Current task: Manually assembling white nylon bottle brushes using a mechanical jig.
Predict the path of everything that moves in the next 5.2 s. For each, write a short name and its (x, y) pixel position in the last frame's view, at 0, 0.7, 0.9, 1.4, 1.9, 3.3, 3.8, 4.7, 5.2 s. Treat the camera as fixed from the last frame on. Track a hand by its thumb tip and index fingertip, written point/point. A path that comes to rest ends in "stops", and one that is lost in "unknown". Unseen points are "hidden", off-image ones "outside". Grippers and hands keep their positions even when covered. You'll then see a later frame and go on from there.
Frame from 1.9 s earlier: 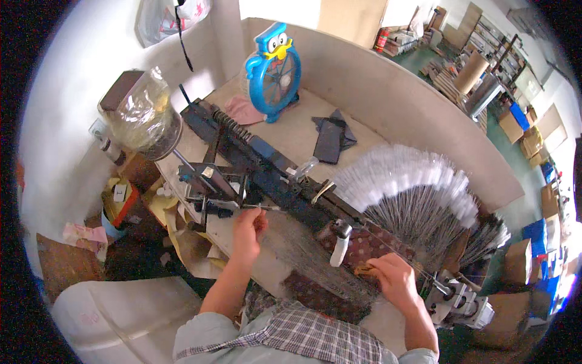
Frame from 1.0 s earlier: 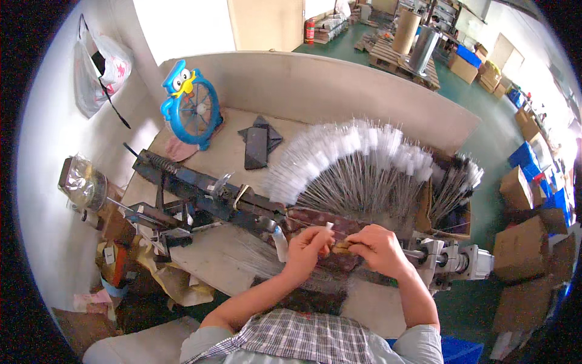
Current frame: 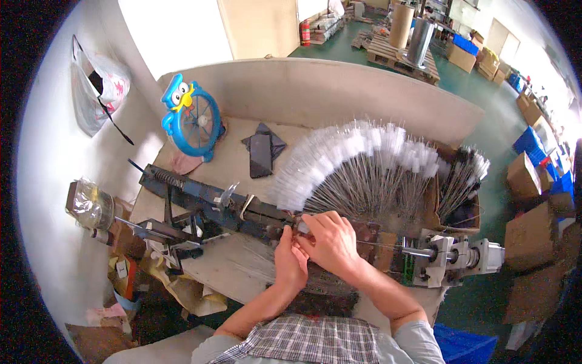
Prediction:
white lever handle: (292, 251) (292, 251) (292, 251) (292, 251) (292, 251) (292, 251) (292, 251) (297, 254) (258, 242)
white nylon bristle tuft: (301, 227) (300, 228) (299, 227) (302, 226) (307, 229) (324, 230) stops
left hand: (286, 228)/(303, 224) (310, 231)/(310, 234) (305, 234)/(307, 231) (307, 233)/(307, 232) (301, 232)/(306, 231) (277, 228)/(308, 225) (257, 249)/(267, 248) (272, 252)/(275, 247) (299, 270)/(314, 286)
right hand: (302, 237)/(307, 221) (325, 239)/(321, 227) (319, 239)/(316, 226) (322, 239)/(322, 225) (317, 237)/(317, 224) (337, 246)/(334, 237) (354, 284)/(353, 280) (374, 279)/(376, 277) (385, 288)/(383, 281)

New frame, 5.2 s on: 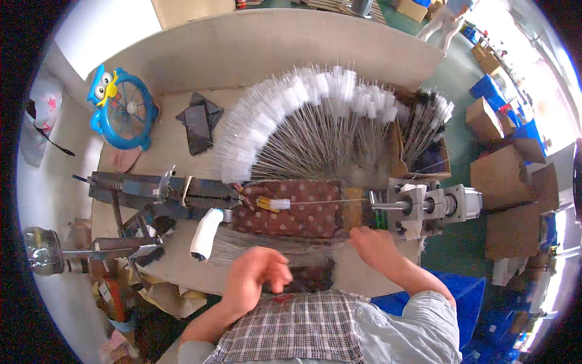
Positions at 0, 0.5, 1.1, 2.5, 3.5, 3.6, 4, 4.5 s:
white lever handle: (206, 235) (206, 235) (206, 235) (210, 230) (246, 228) stops
small yellow wooden bristle tool: (266, 204) (266, 204) hidden hidden (276, 219) (277, 222) (279, 224) (304, 198)
wire brush stem: (314, 242) (313, 222) (313, 187) (313, 204) (346, 203) stops
white nylon bristle tuft: (280, 204) (281, 200) (237, 163) hidden hidden hidden hidden hidden
white nylon bristle tuft: hidden hidden hidden hidden hidden hidden (168, 232) (286, 199)
left hand: (259, 252)/(282, 266) (343, 202)/(343, 195) (287, 195)/(289, 185) (204, 221)/(224, 221) (219, 226)/(218, 228) (170, 235)/(178, 237) (165, 236)/(170, 235) (283, 208)/(288, 207)
right hand: (360, 246)/(356, 239) (412, 200)/(407, 186) (357, 192)/(355, 188) (249, 199)/(250, 195) (285, 223)/(278, 214) (284, 224)/(279, 215) (292, 223)/(281, 214) (317, 201)/(316, 191)

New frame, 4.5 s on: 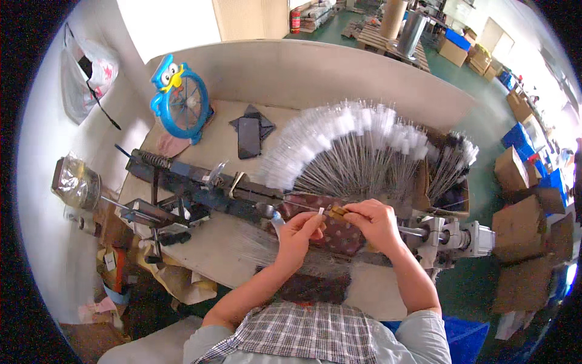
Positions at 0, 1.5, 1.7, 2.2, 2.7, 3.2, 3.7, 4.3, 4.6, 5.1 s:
small yellow wooden bristle tool: (337, 213) hidden (299, 201) hidden hidden hidden (303, 207) (305, 214) stops
white nylon bristle tuft: (321, 212) (301, 203) (303, 203) (287, 206) (282, 208) (290, 207) (306, 213) stops
left hand: (317, 219)/(322, 219) (290, 207)/(295, 205) (297, 207)/(299, 207) (285, 208)/(294, 206) (282, 207)/(293, 205) (297, 209)/(300, 207) (293, 206)/(299, 202) (275, 232)/(283, 226) (167, 244)/(176, 247) (198, 245)/(204, 241)
right hand: (348, 217)/(349, 209) (306, 214)/(302, 202) (317, 216)/(315, 204) (307, 214)/(305, 201) (301, 215)/(300, 200) (313, 216)/(311, 203) (331, 219)/(333, 211) (354, 258)/(355, 253) (355, 259)/(354, 253) (365, 264)/(361, 257)

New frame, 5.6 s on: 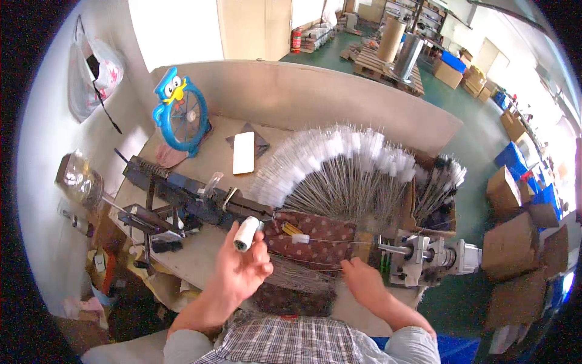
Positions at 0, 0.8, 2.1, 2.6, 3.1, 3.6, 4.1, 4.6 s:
white lever handle: (246, 234) (236, 232) (275, 246) (270, 245) (264, 243) stops
small yellow wooden bristle tool: (291, 229) (291, 229) (288, 228) (292, 236) (296, 243) (300, 249) (308, 241) (323, 231)
wire brush stem: (309, 263) (346, 207) (339, 234) (311, 229) stops
white nylon bristle tuft: hidden hidden hidden hidden hidden (197, 232) (196, 236) (310, 229)
left hand: (235, 224)/(257, 238) (345, 237)/(346, 234) (278, 239)/(277, 239) (269, 247)/(257, 241) (176, 257)/(182, 259) (189, 232)/(201, 237) (192, 239)/(196, 241) (306, 234)/(311, 236)
right hand: (351, 278)/(347, 269) (376, 227)/(376, 221) (288, 225)/(287, 220) (292, 244)/(288, 235) (303, 245)/(297, 236) (308, 251)/(303, 242) (317, 245)/(310, 232) (332, 233)/(329, 226)

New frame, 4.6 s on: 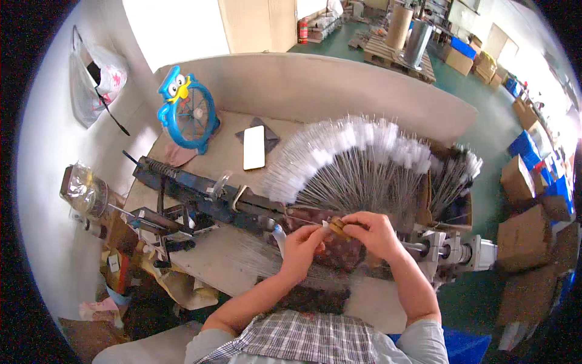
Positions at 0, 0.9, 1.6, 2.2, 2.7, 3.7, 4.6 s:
small yellow wooden bristle tool: (339, 227) (310, 215) hidden hidden hidden (302, 227) (304, 228)
white nylon bristle tuft: (326, 225) (295, 216) (299, 217) (288, 218) (295, 221) (314, 220) (314, 220)
left hand: (321, 230)/(326, 232) (300, 223)/(308, 227) (293, 221)/(299, 220) (296, 224)/(300, 224) (300, 224)/(303, 221) (274, 232)/(291, 225) (190, 253)/(196, 249)
right hand: (348, 229)/(345, 222) (314, 216)/(315, 210) (307, 226)/(306, 212) (308, 230)/(303, 216) (312, 231)/(312, 215) (338, 255)/(340, 248) (371, 272)/(366, 266)

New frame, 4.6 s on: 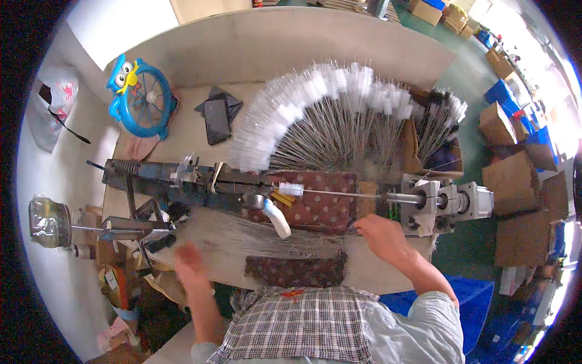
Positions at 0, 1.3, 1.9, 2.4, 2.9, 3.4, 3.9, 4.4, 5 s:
white lever handle: (276, 219) (276, 219) (276, 219) (276, 219) (270, 217) (257, 214) stops
small yellow wooden bristle tool: (283, 198) (283, 198) (283, 198) (283, 198) (278, 198) (274, 198) (286, 210) (310, 193) (303, 186)
wire brush stem: (333, 193) (326, 167) hidden hidden hidden hidden hidden hidden hidden
wire brush stem: hidden (347, 142) (341, 169) (318, 194) (340, 196) (323, 195) stops
white nylon bristle tuft: (291, 189) (296, 164) hidden hidden hidden hidden hidden hidden hidden
white nylon bristle tuft: hidden hidden hidden hidden hidden hidden (172, 220) (250, 219) (274, 187)
left hand: (176, 250)/(181, 244) (345, 170)/(344, 168) (279, 228)/(278, 220) (281, 228)/(280, 219) (271, 210)/(267, 221) (277, 218)/(268, 213) (174, 227)/(183, 229) (251, 228)/(257, 230) (274, 194)/(281, 193)
right hand: (363, 232)/(358, 227) (393, 183)/(387, 174) (374, 176)/(376, 171) (284, 194)/(284, 188) (267, 190)/(271, 186) (289, 206)/(282, 194) (294, 214)/(289, 203) (323, 196)/(320, 184) (315, 187)/(316, 179)

